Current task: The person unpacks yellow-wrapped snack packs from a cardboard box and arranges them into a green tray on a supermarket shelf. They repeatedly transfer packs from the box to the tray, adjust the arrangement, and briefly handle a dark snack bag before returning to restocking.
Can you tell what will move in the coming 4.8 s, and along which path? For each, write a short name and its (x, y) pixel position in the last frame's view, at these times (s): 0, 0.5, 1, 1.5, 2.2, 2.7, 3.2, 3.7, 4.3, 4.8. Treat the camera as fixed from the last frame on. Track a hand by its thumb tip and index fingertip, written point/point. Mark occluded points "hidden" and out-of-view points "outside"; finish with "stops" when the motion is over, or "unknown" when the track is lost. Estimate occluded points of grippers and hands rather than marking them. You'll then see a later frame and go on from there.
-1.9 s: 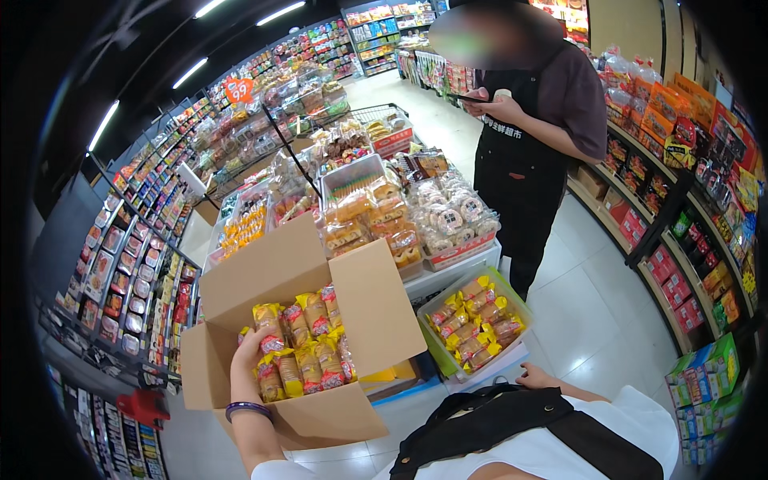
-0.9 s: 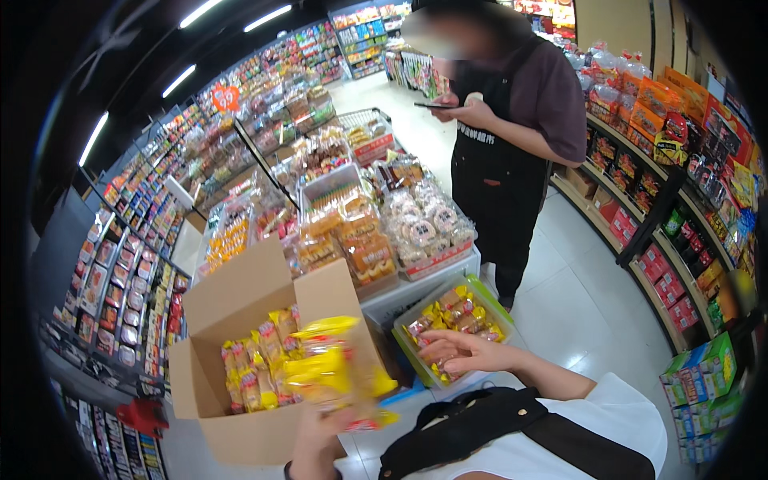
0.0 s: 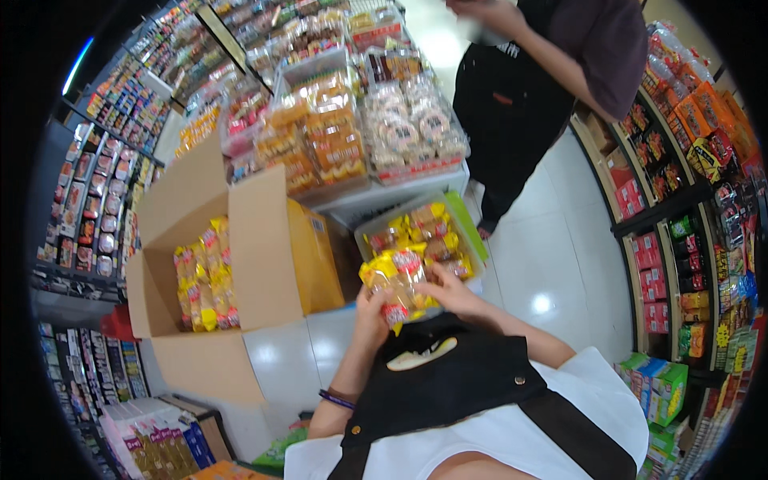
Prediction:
yellow-wrapped bread pack: (384, 288) (365, 332) (386, 258) (388, 265) (388, 265) (388, 265) (388, 265) (389, 264) (410, 254) (497, 279)
yellow-wrapped bread pack: (410, 276) (459, 269) (491, 264) (475, 275) (455, 276) (457, 277) (454, 275) (452, 275) (453, 273) (460, 267)
left hand: (387, 289)/(386, 270) (364, 320)/(363, 317) (391, 262)/(370, 252) (446, 275)/(452, 258) (440, 262)/(441, 255) (439, 279)/(446, 255) (439, 269)/(441, 254) (410, 245)/(401, 235) (412, 268)/(397, 249) (456, 263)/(448, 242)
right hand: (415, 286)/(415, 273) (475, 275)/(468, 257) (499, 271)/(495, 262) (486, 286)/(481, 267) (469, 276)/(459, 267) (471, 277)/(460, 266) (463, 272)/(460, 268) (461, 275)/(460, 269) (464, 274)/(459, 261) (501, 281)/(497, 266)

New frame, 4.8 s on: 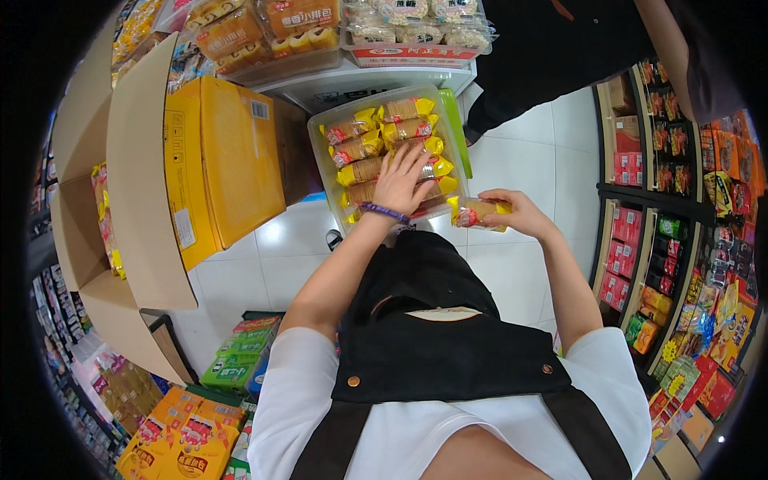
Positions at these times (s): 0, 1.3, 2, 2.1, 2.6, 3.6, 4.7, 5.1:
yellow-wrapped bread pack: (479, 214) (396, 114) hidden hidden hidden hidden hidden hidden
left hand: (432, 183)/(427, 153) (63, 334)/(64, 319) (136, 237)/(124, 213) (137, 238)/(126, 212) (135, 232)/(114, 206) unknown
right hand: (485, 221)/(483, 198) (371, 126)/(358, 113) (382, 128)/(378, 94) (381, 128)/(377, 94) (332, 160)/(323, 103) unknown

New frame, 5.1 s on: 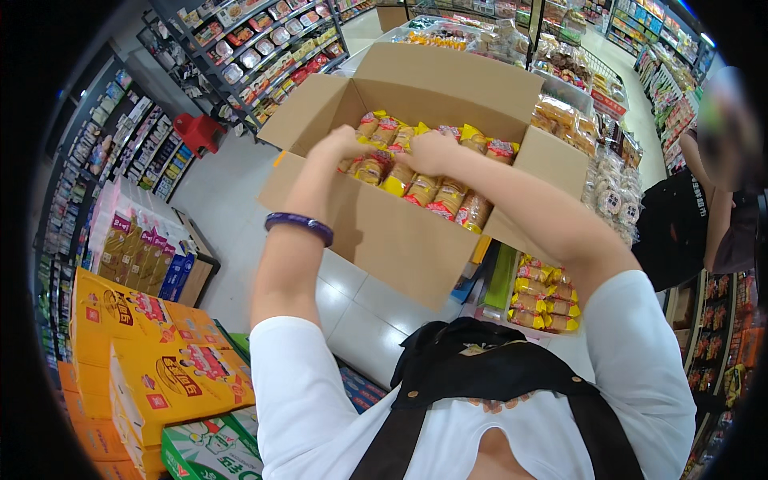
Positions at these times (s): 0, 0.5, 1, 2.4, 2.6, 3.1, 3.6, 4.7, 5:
yellow-wrapped bread pack: (352, 160) (349, 110) (515, 356) (531, 270) (533, 268) (537, 262) stops
yellow-wrapped bread pack: (401, 174) (382, 162) (657, 217) (552, 269) (567, 278) stops
yellow-wrapped bread pack: hidden hidden hidden hidden (452, 197) (452, 197) (448, 195) (300, 309) (353, 377)
yellow-wrapped bread pack: hidden hidden hidden hidden (428, 190) (428, 190) (422, 185) (280, 326) (336, 388)
yellow-wrapped bread pack: hidden hidden hidden hidden (472, 154) (472, 154) (470, 156) (456, 158) (433, 122)
left hand: (370, 154)/(347, 145) (359, 123)/(342, 119) (501, 339)/(527, 296) (530, 288)/(536, 269) (554, 320)/(559, 301) (458, 197)/(418, 177) (467, 193)/(428, 177) (256, 324)/(225, 287) (363, 397)/(317, 359)
right hand: (392, 162)/(414, 157) (368, 168)/(387, 143) (665, 216)/(664, 199) (539, 271)/(536, 252) (593, 227)/(592, 213) (468, 143)/(429, 135) (479, 150)/(434, 140) (483, 161)/(441, 157) (455, 137)/(430, 116)

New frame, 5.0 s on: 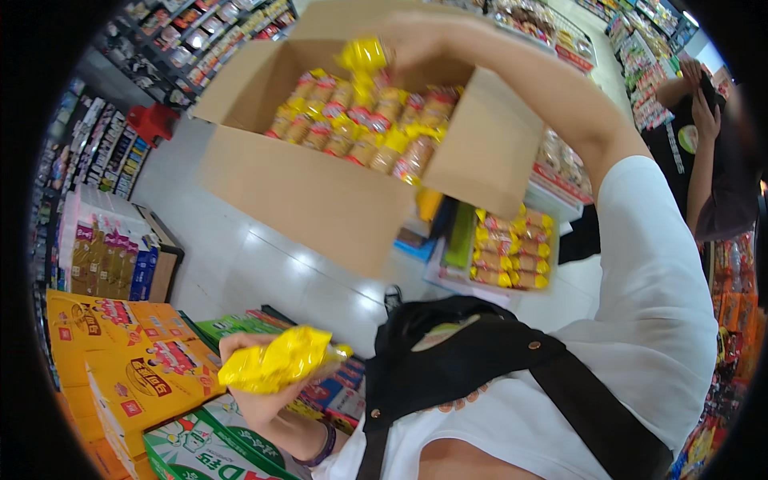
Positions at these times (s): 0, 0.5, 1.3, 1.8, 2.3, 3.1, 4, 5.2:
yellow-wrapped bread pack: (288, 358) (502, 282) (507, 240) (521, 247) (559, 257) (555, 282) (547, 253) (562, 261)
yellow-wrapped bread pack: (266, 372) (484, 291) (504, 222) stops
yellow-wrapped bread pack: (364, 62) (615, 212) (546, 201) (545, 220) stops
yellow-wrapped bread pack: (366, 86) (598, 216) (542, 219) (543, 234) stops
left hand: (306, 378)/(254, 339) (475, 298)/(475, 268) (492, 255)/(501, 247) (490, 260)/(499, 235) (539, 274)/(533, 241) (529, 308)/(533, 274) (402, 87)/(389, 86) (576, 314)/(577, 248)
right hand: (399, 81)/(370, 61) (599, 227)/(613, 204) (542, 214)/(549, 193) (530, 245)/(536, 218) (635, 32)/(651, 9) (534, 302)/(534, 272) (544, 266)/(558, 241) (624, 138)/(648, 117)

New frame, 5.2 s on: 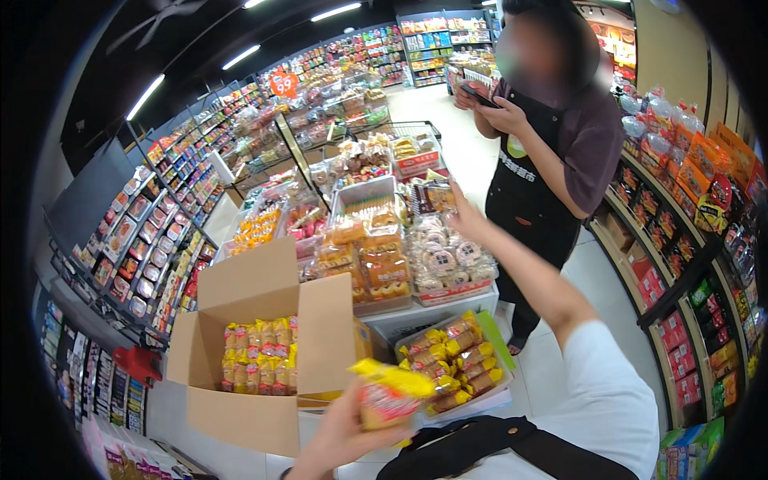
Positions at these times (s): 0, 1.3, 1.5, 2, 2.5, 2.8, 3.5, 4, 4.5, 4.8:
yellow-wrapped bread pack: (390, 396) (472, 354) stops
yellow-wrapped bread pack: hidden hidden hidden hidden (285, 370) (314, 363) (287, 340) (323, 330) (464, 394) (484, 384)
left hand: (407, 430)/(390, 385) (478, 374)/(479, 360) (479, 370)/(477, 356) (480, 366)/(471, 349) (285, 354)/(291, 348) (325, 358)/(317, 373) (304, 357)/(286, 348) (298, 337)/(329, 314) (456, 382)/(459, 390) (423, 415)/(430, 404)
right hand: (450, 221)/(454, 183) (486, 356)/(476, 342) (484, 350)/(476, 343) (482, 369)/(474, 348) (498, 367)/(482, 345) (494, 368)/(477, 342) (299, 233)/(281, 193) (389, 238)/(375, 209) (484, 390)/(464, 376) (497, 386)/(490, 372)

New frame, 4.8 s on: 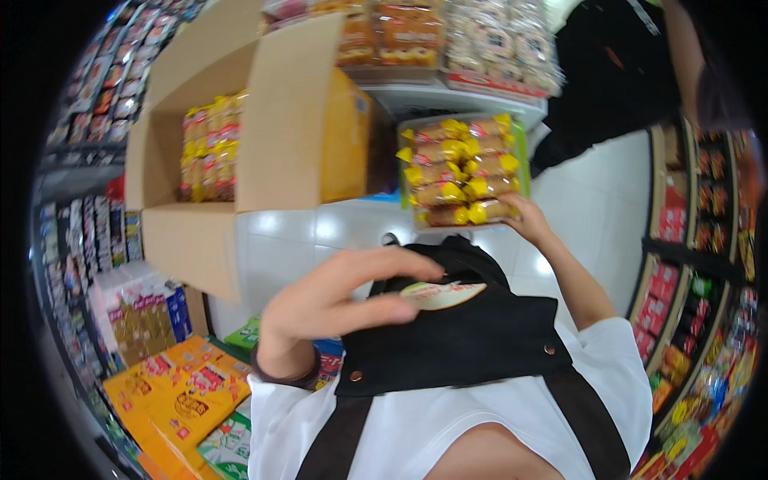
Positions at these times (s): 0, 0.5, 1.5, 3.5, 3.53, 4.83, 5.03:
yellow-wrapped bread pack: hidden (272, 98) (291, 87) (436, 218) (437, 217) (443, 208) (443, 208)
yellow-wrapped bread pack: hidden (246, 107) (275, 96) (389, 179) (388, 179) (444, 229) (438, 232)
left hand: (409, 293)/(425, 260) (284, 111)/(272, 115) (316, 91)/(282, 73) (390, 198)/(380, 172) (388, 198)/(378, 174) (430, 239)/(439, 217) (433, 234)/(431, 210)
right hand: (505, 222)/(503, 201) (518, 211)/(513, 197) (488, 251)/(491, 228) (456, 229)/(452, 213) (457, 227)/(452, 211) (457, 249)/(451, 223) (454, 247)/(444, 223)

